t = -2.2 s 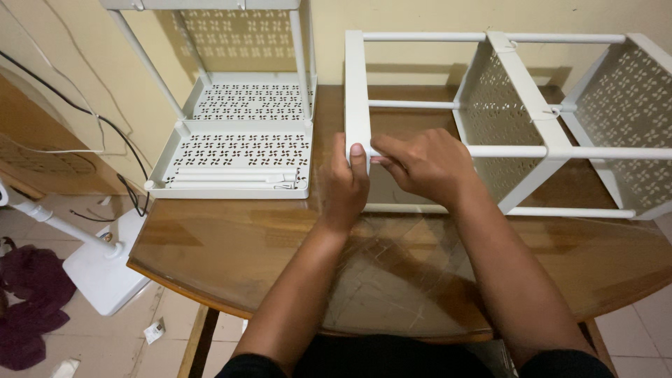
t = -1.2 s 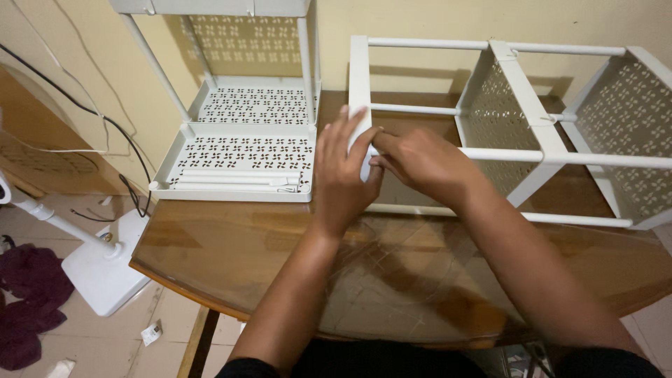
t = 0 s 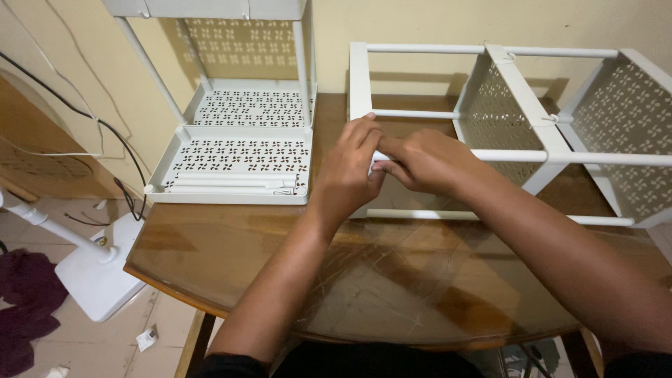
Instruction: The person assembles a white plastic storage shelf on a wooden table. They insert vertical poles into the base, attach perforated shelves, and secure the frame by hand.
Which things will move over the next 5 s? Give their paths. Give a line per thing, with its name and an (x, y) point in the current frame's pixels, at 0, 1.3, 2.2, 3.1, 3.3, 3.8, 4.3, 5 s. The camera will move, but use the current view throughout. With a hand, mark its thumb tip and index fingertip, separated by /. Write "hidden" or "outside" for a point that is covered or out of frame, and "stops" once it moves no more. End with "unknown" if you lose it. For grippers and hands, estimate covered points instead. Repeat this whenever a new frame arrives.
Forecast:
white plastic shelf frame with poles: (509, 130) (509, 124) (512, 112) (510, 120) (516, 120) (524, 125) (521, 120) (507, 122)
empty white perforated tray: (360, 113) (362, 123) (363, 111) (363, 117) (365, 118) (372, 121) (367, 117) (360, 119)
left hand: (379, 162)/(383, 135) (370, 200)/(366, 193) (366, 173)/(362, 162) (376, 188)/(357, 162) (381, 190)/(369, 167) (385, 196)/(376, 177) (378, 188)/(372, 173) (364, 186)/(359, 157)
right hand: (374, 165)/(378, 149) (383, 181)/(398, 193) (376, 204)/(386, 195) (371, 200)/(372, 198) (376, 203)/(373, 201) (379, 202)/(387, 214) (376, 199)/(377, 205) (365, 200)/(363, 197)

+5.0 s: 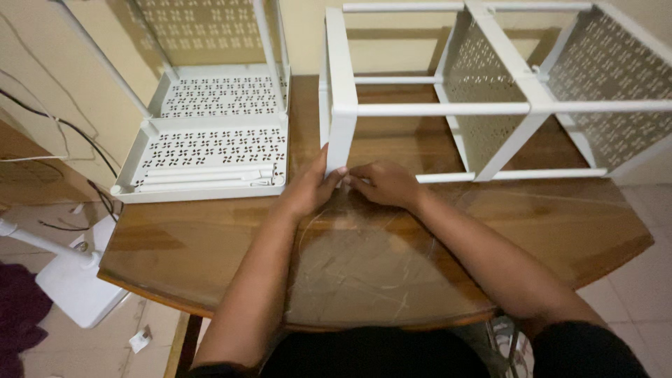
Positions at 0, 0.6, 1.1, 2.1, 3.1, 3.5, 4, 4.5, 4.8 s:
white plastic shelf frame with poles: (488, 89) (506, 82) (501, 85) (498, 85) (486, 93) stops
empty white perforated tray: (337, 97) (329, 93) (333, 93) (323, 88) (351, 106) (383, 96) (365, 116) (355, 146) (360, 163)
left hand: (346, 167)/(339, 138) (346, 160)/(332, 140) (353, 161)/(339, 140) (361, 165)/(355, 154) (430, 173)/(418, 128) (398, 188)/(400, 156) (253, 203)/(250, 186) (234, 197)/(231, 183) (226, 196)/(236, 183)
right hand: (348, 182)/(346, 179) (358, 178)/(369, 172) (362, 179)/(364, 168) (365, 172)/(378, 168) (369, 198)/(367, 159) (415, 175)/(427, 139) (429, 169)/(437, 135) (431, 200)/(423, 166) (436, 213)/(427, 182)

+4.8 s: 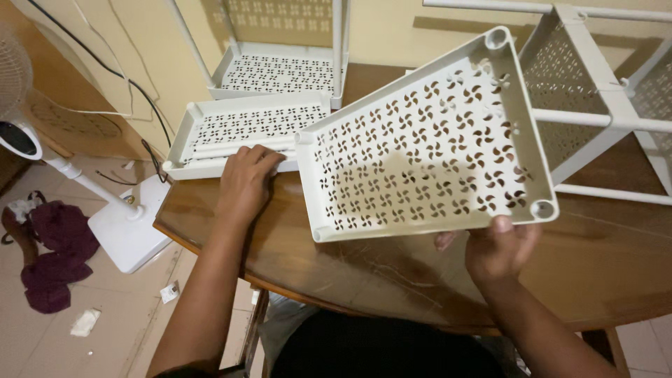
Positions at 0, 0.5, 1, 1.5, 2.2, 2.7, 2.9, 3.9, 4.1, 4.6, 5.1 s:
empty white perforated tray: (420, 152) (428, 177) (348, 187) (343, 173) (299, 178) (299, 181) (297, 181) (260, 158) (256, 155) (253, 154) (253, 160)
white perforated tray holding loose poles: (252, 132) (230, 116) (241, 115) (261, 131) (302, 140) (303, 139) (300, 138) (263, 125) (257, 125) (252, 124) (260, 122)
left hand: (269, 170)/(280, 159) (248, 162)/(263, 144) (256, 164)/(268, 147) (274, 179)/(287, 163) (308, 189)/(328, 175) (309, 184)/(328, 173) (311, 184)/(328, 173) (270, 165)/(277, 153) (263, 164)/(271, 149) (263, 165)/(266, 140) (401, 179)/(414, 165)
right hand: (493, 216)/(484, 182) (516, 232)/(490, 210) (399, 236)/(410, 204) (362, 189)/(373, 181) (388, 195)/(391, 156) (381, 198)/(373, 169) (384, 193)/(375, 169) (365, 207)/(367, 161) (362, 209)/(365, 165) (363, 211)/(365, 170) (462, 145)/(463, 148)

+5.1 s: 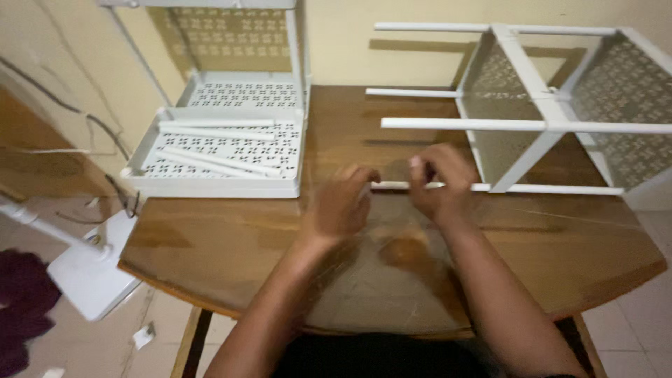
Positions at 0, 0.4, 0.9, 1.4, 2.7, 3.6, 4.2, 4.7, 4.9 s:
white plastic shelf frame with poles: (509, 107) (524, 102) (502, 104) (482, 99) (467, 95) (466, 99) (466, 98) (458, 114) (455, 118)
left hand: (366, 192)/(378, 178) (408, 194)/(413, 168) (407, 192)/(401, 176) (410, 191)/(409, 180) (432, 193)/(417, 187) (437, 194)/(425, 197) (430, 198)/(434, 188) (436, 205)/(435, 197) (439, 209)/(435, 200)
right hand: (418, 156)/(420, 159) (590, 121)/(617, 109) (551, 125)/(552, 119) (549, 129)/(569, 129) (456, 135)/(477, 116) (467, 144)/(481, 125) (465, 142)/(480, 126) (530, 149)/(526, 161) (537, 130)/(529, 144)

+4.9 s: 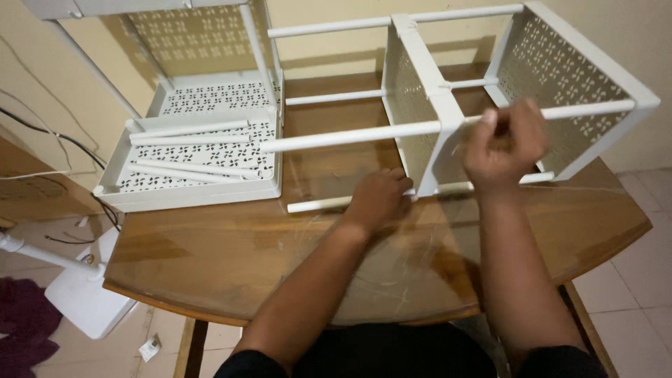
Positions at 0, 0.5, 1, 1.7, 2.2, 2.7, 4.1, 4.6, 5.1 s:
white plastic shelf frame with poles: (420, 107) (425, 105) (425, 107) (405, 107) (408, 125) (398, 136) stops
small white plastic hook: (443, 87) (445, 94) (429, 104) (415, 18) (397, 53) (397, 53) (353, 100) (329, 130) (245, 156)
small white plastic hook: (407, 26) (407, 26) (407, 26) (407, 26) (400, 42) (404, 44) (352, 110) (324, 133) (241, 160)
left hand: (414, 199)/(410, 190) (411, 204)/(419, 184) (412, 204)/(419, 187) (409, 206)/(411, 198) (414, 226)/(417, 217) (404, 205)/(411, 182) (369, 139)/(342, 100) (337, 131)/(338, 118) (242, 154)/(246, 145)
right hand: (495, 111)/(490, 126) (451, 99)/(446, 87) (429, 96)/(421, 90) (420, 19)/(430, 15) (409, 47)/(412, 41) (411, 48)/(406, 41) (372, 103)/(366, 101) (343, 123)/(356, 119) (331, 176)/(337, 155)

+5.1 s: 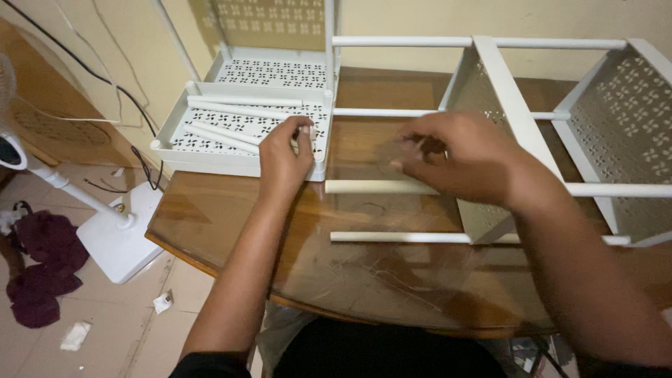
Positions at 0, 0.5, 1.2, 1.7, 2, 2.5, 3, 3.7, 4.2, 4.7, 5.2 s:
white plastic shelf frame with poles: (488, 131) (488, 131) (488, 131) (488, 131) (488, 131) (518, 128) (528, 125) (523, 115) (522, 111) (516, 113) (515, 112)
left hand: (303, 131)/(308, 122) (305, 137)/(306, 126) (307, 140)/(303, 123) (276, 125)/(294, 116) (417, 194)/(420, 184) (483, 185)/(502, 168) (477, 173)/(502, 160) (518, 151)/(508, 143) (519, 145)/(498, 139) (513, 138)/(485, 153) (516, 138)/(478, 158)
right hand: (397, 166)/(403, 146) (397, 169)/(395, 166) (398, 171)/(397, 161) (404, 158)/(415, 162) (455, 138)/(452, 148) (533, 124)/(545, 113) (546, 117)/(551, 117) (549, 93)/(545, 101) stops

